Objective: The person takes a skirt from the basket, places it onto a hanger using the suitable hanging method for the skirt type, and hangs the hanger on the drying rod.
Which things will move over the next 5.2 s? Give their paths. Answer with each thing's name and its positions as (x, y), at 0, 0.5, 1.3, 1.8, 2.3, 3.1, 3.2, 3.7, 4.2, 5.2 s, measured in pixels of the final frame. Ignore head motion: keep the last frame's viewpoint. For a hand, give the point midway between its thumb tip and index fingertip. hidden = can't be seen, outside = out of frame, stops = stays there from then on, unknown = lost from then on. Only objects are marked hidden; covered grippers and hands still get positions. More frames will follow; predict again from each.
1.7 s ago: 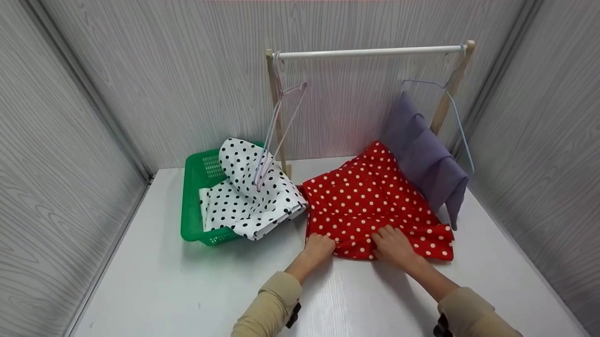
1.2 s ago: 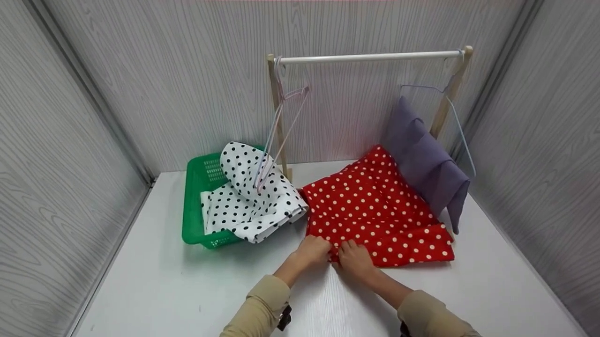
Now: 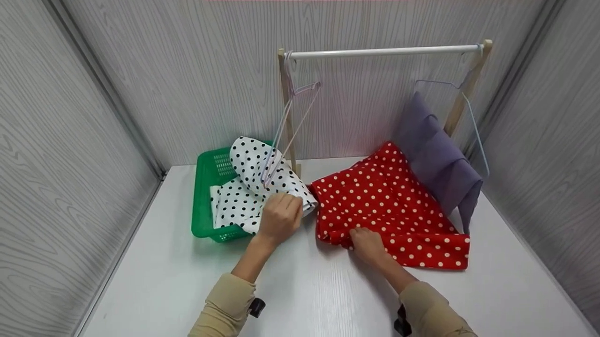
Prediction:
pink wire hanger: (292, 115) (292, 115) (292, 115) (292, 115) (292, 115) (296, 115) (297, 115) (295, 116) (304, 105) (313, 121)
left hand: (297, 198) (331, 237) (331, 236) (294, 180) (270, 142) (260, 143) (261, 146) (279, 158) (283, 149) (294, 176)
right hand: (347, 237) (349, 236) (338, 245) (338, 249) (339, 248) (339, 249) (339, 249) (339, 250) (338, 249) (343, 228)

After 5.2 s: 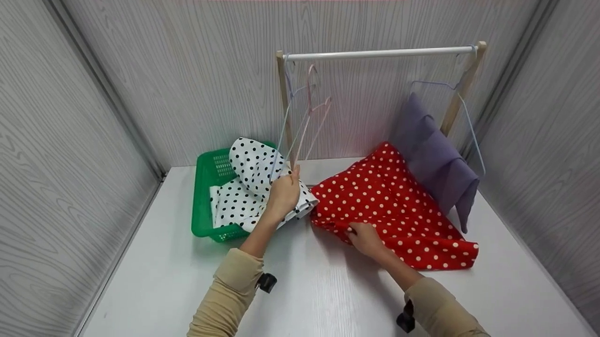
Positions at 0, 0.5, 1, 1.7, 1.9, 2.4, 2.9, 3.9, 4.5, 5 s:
red polka-dot skirt: (391, 209) (395, 203) (392, 199) (392, 190) (393, 190) (397, 201) (392, 207) stops
pink wire hanger: (311, 122) (323, 157) (320, 161) (315, 163) (322, 169) (321, 180) (329, 188) (339, 192) (344, 204) (348, 207)
left hand: (293, 176) (305, 204) (302, 206) (302, 208) (308, 212) (320, 222) (329, 232) (330, 242) (329, 239) (327, 215)
right hand: (342, 227) (357, 204) (378, 183) (397, 167) (396, 168) (372, 188) (347, 199) (341, 219) (346, 186) (344, 185)

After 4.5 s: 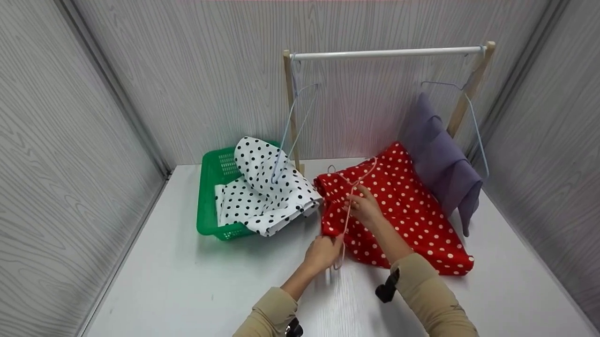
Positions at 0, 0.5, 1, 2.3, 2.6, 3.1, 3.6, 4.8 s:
red polka-dot skirt: (394, 211) (394, 210) (399, 211) (394, 215) (394, 215) (392, 213) (381, 214) (372, 229)
pink wire hanger: (349, 204) (353, 207) (364, 209) (377, 205) (377, 209) (382, 206) (386, 204) (390, 196)
left hand: (333, 239) (332, 215) (338, 196) (332, 192) (331, 192) (329, 187) (317, 185) (313, 232)
right hand: (351, 186) (349, 185) (361, 191) (371, 186) (371, 189) (378, 186) (382, 185) (382, 176)

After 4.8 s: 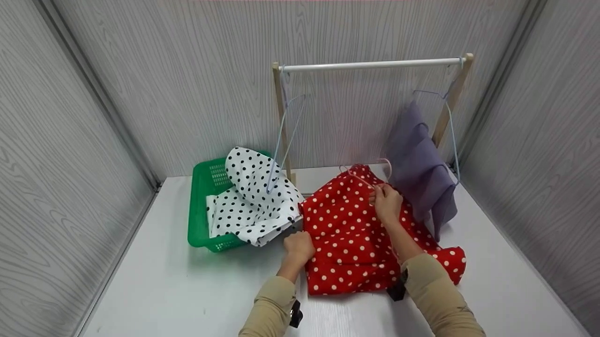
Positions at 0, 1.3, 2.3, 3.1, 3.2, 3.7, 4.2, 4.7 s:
red polka-dot skirt: (364, 236) (366, 238) (366, 236) (368, 234) (369, 234) (369, 231) (369, 223) (374, 211)
pink wire hanger: (380, 203) (383, 217) (378, 219) (380, 214) (380, 213) (385, 204) (385, 190) (382, 174)
left hand: (305, 240) (276, 212) (232, 232) (217, 235) stops
right hand: (371, 183) (375, 206) (372, 219) (375, 214) (376, 211) (378, 200) (379, 186) (376, 173)

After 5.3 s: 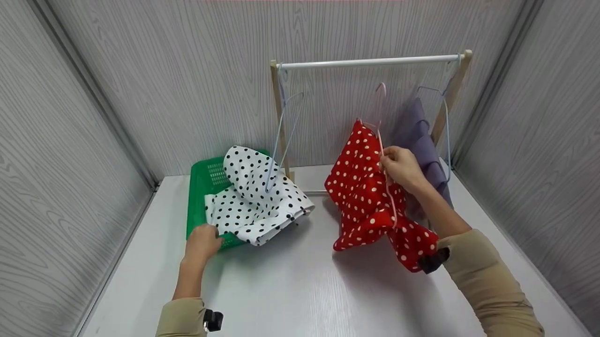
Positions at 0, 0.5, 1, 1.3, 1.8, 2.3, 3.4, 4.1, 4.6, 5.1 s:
red polka-dot skirt: (375, 197) (374, 177) (374, 169) (376, 170) (374, 170) (382, 165) (402, 166) stops
pink wire hanger: (382, 154) (383, 132) (383, 123) (384, 124) (383, 126) (399, 123) (431, 121) stops
right hand: (376, 152) (377, 130) (377, 120) (378, 122) (377, 124) (392, 122) (425, 121) (421, 120) (420, 129) (426, 136)

